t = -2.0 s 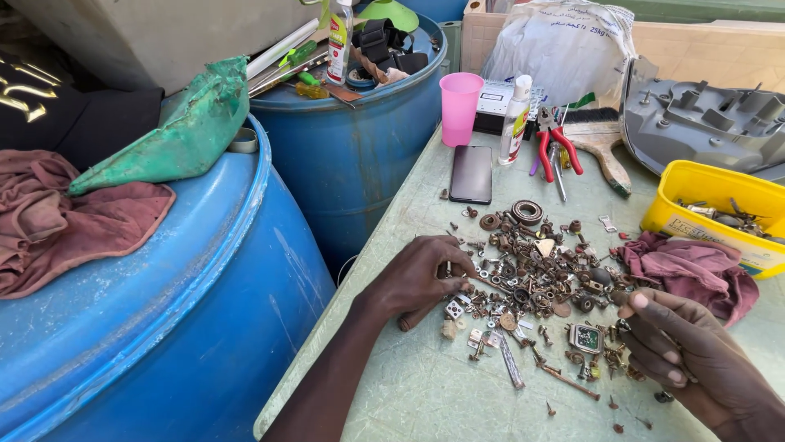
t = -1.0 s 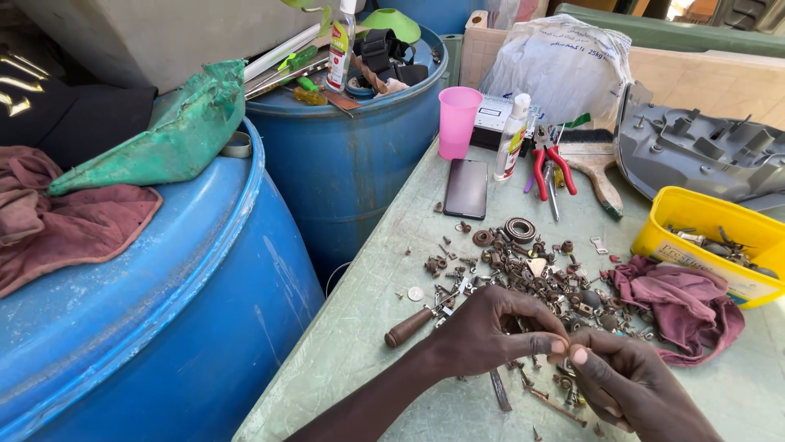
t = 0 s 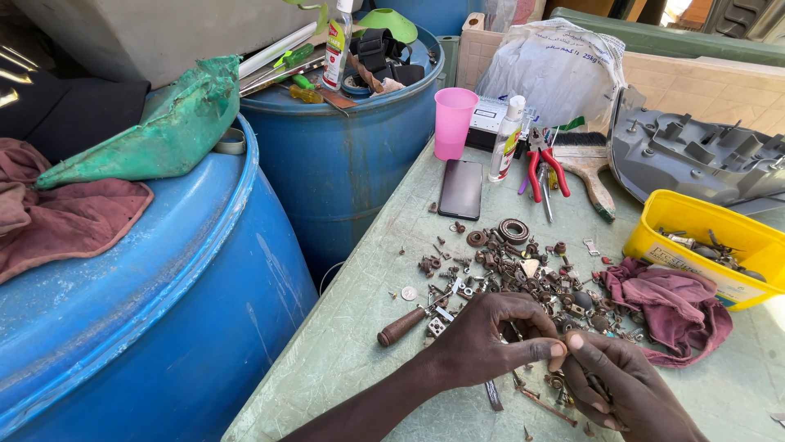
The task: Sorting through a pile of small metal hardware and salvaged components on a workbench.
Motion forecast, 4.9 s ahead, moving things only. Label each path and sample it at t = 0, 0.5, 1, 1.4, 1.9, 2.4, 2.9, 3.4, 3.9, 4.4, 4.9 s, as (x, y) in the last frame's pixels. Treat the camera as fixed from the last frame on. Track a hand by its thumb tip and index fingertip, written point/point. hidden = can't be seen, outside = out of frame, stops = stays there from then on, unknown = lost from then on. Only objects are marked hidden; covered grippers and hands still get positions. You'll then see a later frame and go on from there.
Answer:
left hand: (567, 352)/(559, 359) (558, 339)/(567, 327) (569, 350)/(568, 339) (573, 350)/(558, 352) (565, 341)/(572, 324) (570, 342)/(582, 324) (505, 286)/(506, 243) (458, 257)/(475, 236) (459, 241)/(474, 233) (488, 259)/(495, 260) (454, 220)/(456, 219)
right hand: (569, 336)/(563, 380) (569, 349)/(557, 343) (571, 338)/(563, 364) (569, 344)/(558, 362) (584, 334)/(564, 346) (611, 311)/(556, 341) (709, 202)/(704, 216) (564, 245)/(565, 241) (504, 243)/(498, 238) (564, 203)/(550, 215) (502, 226)/(497, 221)

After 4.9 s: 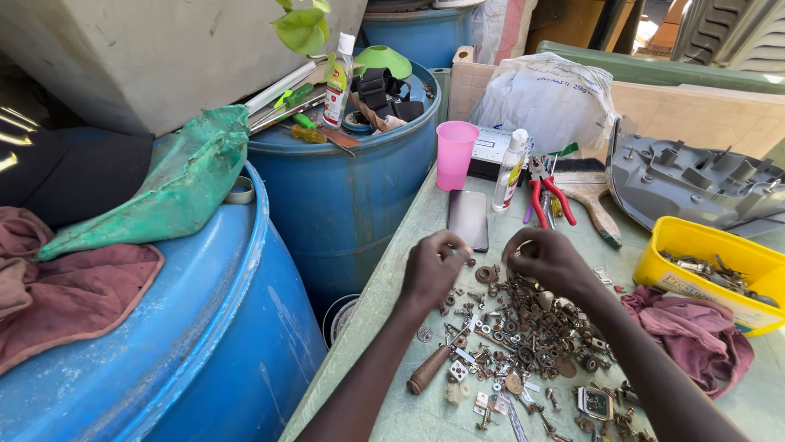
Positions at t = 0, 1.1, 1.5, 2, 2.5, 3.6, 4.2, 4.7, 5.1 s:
wooden-handled awl: (432, 366) (432, 366) (432, 366) (432, 366) (432, 366) hidden (471, 318) (775, 237) (749, 275)
left hand: (465, 254)/(466, 252) (468, 289)/(467, 286) (439, 240)/(450, 249) (477, 261)/(474, 265) (413, 222)/(421, 233) (453, 377)/(442, 338) (475, 338)/(475, 321) (525, 311)/(538, 280) (526, 338)/(531, 328)
right hand: (512, 257)/(506, 251) (515, 246)/(517, 263) (495, 269)/(498, 277) (517, 265)/(508, 276) (435, 305)/(443, 298) unknown

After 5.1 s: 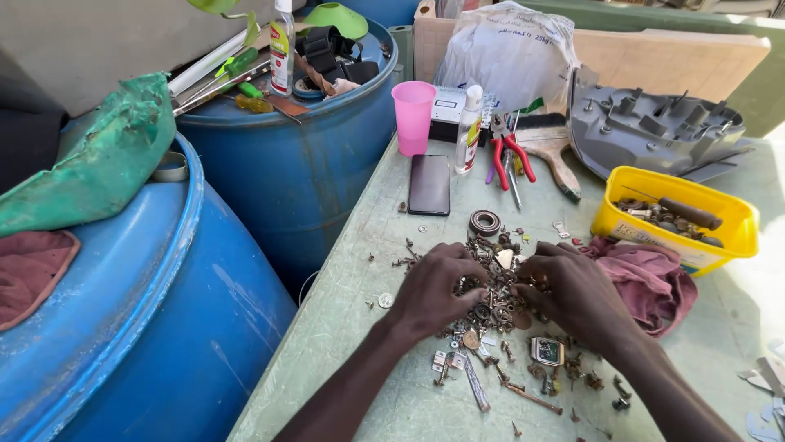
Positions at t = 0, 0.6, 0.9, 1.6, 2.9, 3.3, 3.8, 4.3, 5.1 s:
left hand: (479, 291)/(484, 281) (479, 251)/(481, 250) (466, 235)/(466, 238) (507, 299)/(517, 280) (472, 281)/(486, 271) (466, 278)/(480, 277) (466, 276)/(478, 272) (467, 278)/(477, 262) (412, 260)/(428, 258)
right hand: (520, 288)/(524, 280) (547, 273)/(546, 271) (549, 269)/(544, 269) (573, 254)/(582, 283) (677, 332)/(672, 324) (502, 256)/(517, 256) (655, 283)/(673, 300) (560, 255)/(558, 261) (453, 264)/(448, 274)

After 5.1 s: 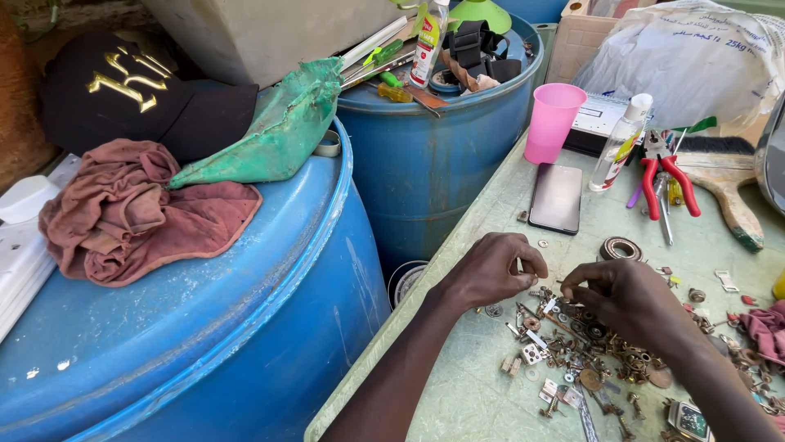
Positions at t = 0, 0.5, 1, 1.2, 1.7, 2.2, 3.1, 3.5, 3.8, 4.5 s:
left hand: (527, 277)/(546, 278) (566, 299)/(565, 290) (538, 255)/(553, 255) (533, 251)/(546, 247) (530, 256)/(548, 251) (543, 265)/(554, 261) (553, 271)/(562, 270) (551, 269)/(559, 270) (551, 269)/(559, 272) (578, 297)/(587, 278)
right hand: (572, 291)/(563, 301) (571, 275)/(571, 290) (610, 244)/(569, 259) (609, 246)/(586, 260) (596, 266)/(577, 252) outside outside outside outside outside

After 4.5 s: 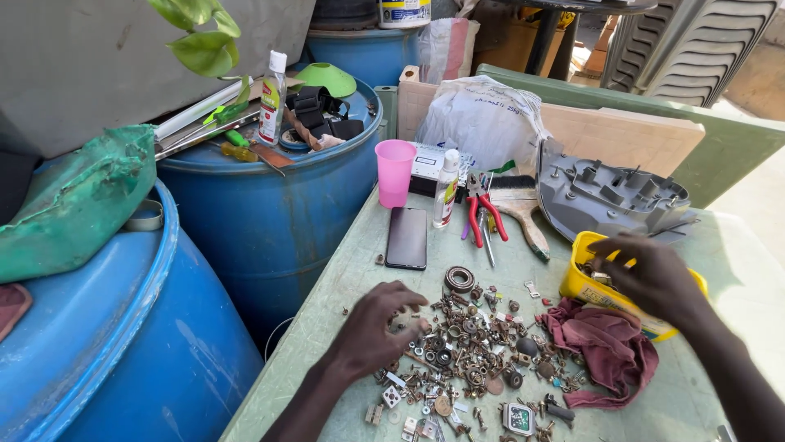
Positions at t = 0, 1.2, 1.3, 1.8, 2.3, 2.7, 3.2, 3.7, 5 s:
bunch of small nuts and washers: hidden hidden hidden (442, 373) (432, 354) (436, 361) (440, 366) hidden (415, 361)
left hand: (423, 326)/(429, 307) (426, 336)/(447, 323) (435, 345)/(455, 329) (461, 387)/(470, 374) (445, 357)/(456, 355) (455, 372)/(462, 369) (455, 375)/(464, 378) (444, 360)/(455, 364) (422, 380)/(432, 383)
right hand: (598, 267)/(586, 259) (493, 370)/(487, 357) (487, 373)/(482, 360) (501, 361)/(492, 350) (474, 381)/(465, 372) (478, 382)/(465, 376) (486, 367)/(487, 387) (464, 405)/(455, 402) (437, 408)/(444, 403)

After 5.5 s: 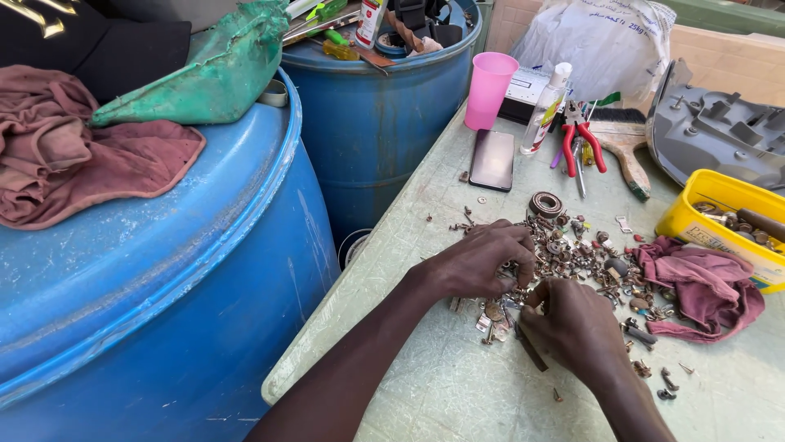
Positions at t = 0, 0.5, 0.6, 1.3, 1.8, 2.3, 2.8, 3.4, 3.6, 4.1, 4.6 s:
thin flat metal strip: (530, 347) (530, 347) (530, 347) (530, 347) (591, 336) (664, 323) hidden hidden hidden hidden (719, 268)
narrow shiny metal blade: hidden (560, 289) (593, 294) hidden hidden hidden hidden hidden hidden hidden hidden
bunch of small nuts and washers: (509, 270) (506, 263) (505, 263) (509, 295) (510, 294) hidden hidden hidden hidden hidden hidden
left hand: (508, 282)/(523, 289) (513, 282)/(524, 284) (517, 290)/(523, 288) (507, 327)/(507, 317) (511, 318)/(511, 315) (518, 257)/(537, 244) (562, 241)/(583, 241) (574, 255)/(584, 251) (567, 255)/(573, 248) (551, 252)/(564, 255) (561, 273)/(586, 271)
right hand: (529, 315)/(532, 317) (560, 304)/(564, 308) (590, 299)/(591, 298) (622, 271)/(623, 302) (549, 345)/(544, 348) (655, 263)/(651, 296) (689, 267)/(654, 272) (609, 262)/(596, 246) (598, 267)/(589, 264) (587, 259)/(572, 239) (689, 264)/(698, 259)

